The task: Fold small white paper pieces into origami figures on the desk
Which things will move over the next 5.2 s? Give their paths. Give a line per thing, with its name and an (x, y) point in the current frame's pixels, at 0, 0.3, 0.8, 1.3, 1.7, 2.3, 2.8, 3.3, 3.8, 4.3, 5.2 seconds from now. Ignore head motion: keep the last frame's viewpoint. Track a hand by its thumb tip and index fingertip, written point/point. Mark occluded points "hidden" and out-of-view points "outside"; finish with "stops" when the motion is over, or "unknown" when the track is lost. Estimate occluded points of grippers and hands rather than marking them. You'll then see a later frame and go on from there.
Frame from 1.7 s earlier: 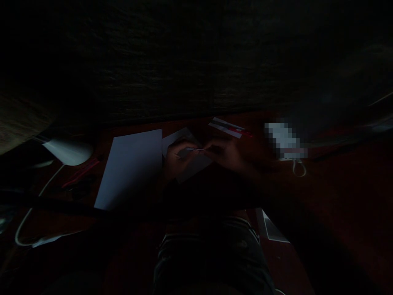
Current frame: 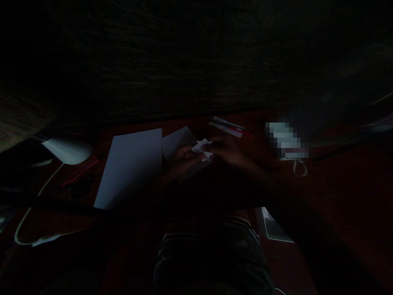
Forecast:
small folded white origami paper: (203, 149) (200, 150) (195, 143) (197, 146) (195, 141) (201, 150) (201, 152) (203, 152) (203, 152) (197, 153) (196, 155)
left hand: (206, 154)/(204, 152) (207, 157)/(203, 156) (201, 146)/(198, 144) (198, 145)/(193, 147) (193, 144)/(188, 142) (192, 144)/(193, 138) (196, 150)/(192, 143) (204, 160)/(206, 161) (199, 161)/(205, 160) (197, 155)/(199, 157) (193, 155)/(196, 158)
right hand: (200, 148)/(203, 149) (198, 150)/(202, 152) (198, 145)/(203, 148) (200, 146)/(202, 147) (206, 134)/(204, 142) (200, 146)/(202, 141) (206, 145)/(202, 141) (206, 151)/(200, 151) (209, 149)/(200, 150) (203, 156)/(196, 158) (199, 159)/(195, 158)

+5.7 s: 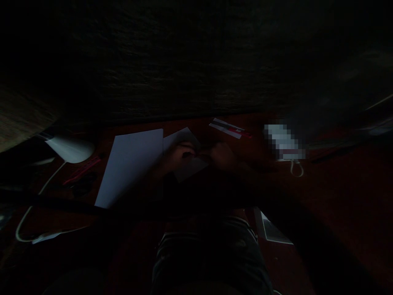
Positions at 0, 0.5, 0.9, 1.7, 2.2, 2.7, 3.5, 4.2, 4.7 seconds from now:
left hand: (194, 156)/(196, 159) (196, 156)/(194, 158) (196, 154)/(195, 158) (195, 154)/(196, 154) (192, 157)/(194, 161) (188, 158)/(196, 161) (194, 156)/(198, 159) (184, 159)/(199, 161) (186, 159)/(197, 163)
right hand: (198, 156)/(193, 157) (197, 153)/(196, 155) (202, 156)/(199, 157) (202, 153)/(200, 154) (202, 153)/(201, 153) (201, 153)/(201, 152) (200, 154)/(200, 154) stops

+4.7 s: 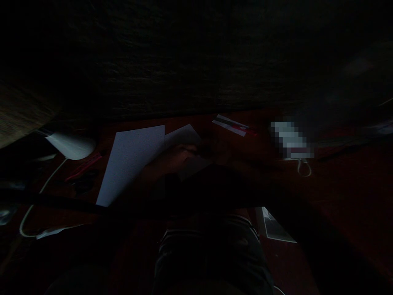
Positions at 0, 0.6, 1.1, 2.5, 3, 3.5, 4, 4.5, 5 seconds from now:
left hand: (189, 157)/(200, 161) (189, 154)/(197, 159) (188, 157)/(202, 154) (197, 161)/(211, 154) (197, 161)/(208, 155) (196, 156)/(206, 156) (199, 154)/(202, 155) (199, 153)/(201, 154) (198, 154)/(203, 147)
right hand: (200, 153)/(200, 152) (202, 148)/(200, 150) (203, 150)/(202, 150) (211, 148)/(207, 149) (210, 151)/(203, 152) (207, 154)/(203, 154) (208, 153)/(203, 155) stops

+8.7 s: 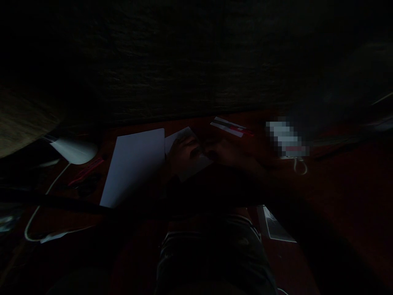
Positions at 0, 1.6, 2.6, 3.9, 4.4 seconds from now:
left hand: (199, 150)/(201, 149) (200, 154)/(202, 147) (201, 152)/(202, 151) (198, 156)/(201, 156) (195, 158)/(201, 156)
right hand: (208, 154)/(207, 159) (212, 158)/(202, 158) (211, 158)/(203, 151) (212, 161)/(206, 159) (210, 162)/(201, 157)

